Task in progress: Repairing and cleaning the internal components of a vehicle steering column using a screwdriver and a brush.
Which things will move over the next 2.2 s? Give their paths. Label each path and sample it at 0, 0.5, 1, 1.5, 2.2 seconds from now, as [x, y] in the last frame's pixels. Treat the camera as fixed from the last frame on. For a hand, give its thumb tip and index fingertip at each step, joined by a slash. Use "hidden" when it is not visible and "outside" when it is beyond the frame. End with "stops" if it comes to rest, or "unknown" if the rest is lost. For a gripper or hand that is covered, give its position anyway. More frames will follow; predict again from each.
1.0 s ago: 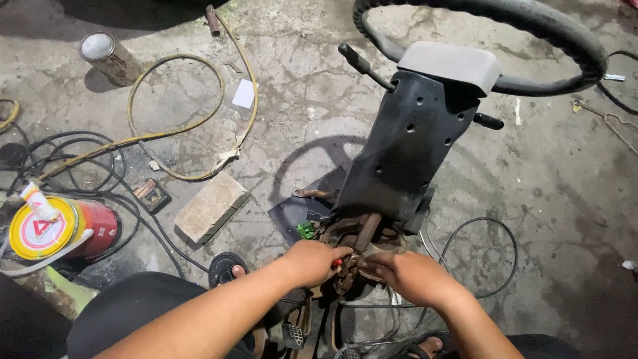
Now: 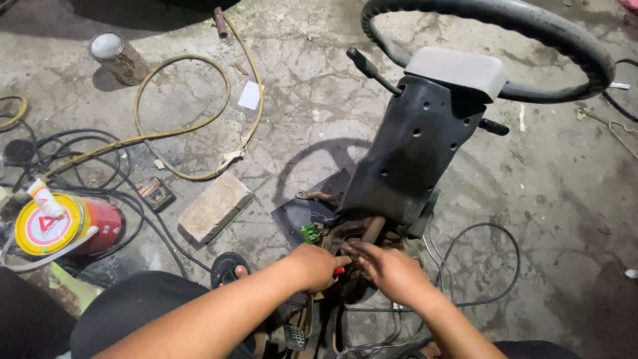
left hand: [335, 279]/[351, 258] [325, 281]/[338, 275] [321, 280]/[339, 275] [319, 279]/[341, 273] [322, 278]/[346, 269]

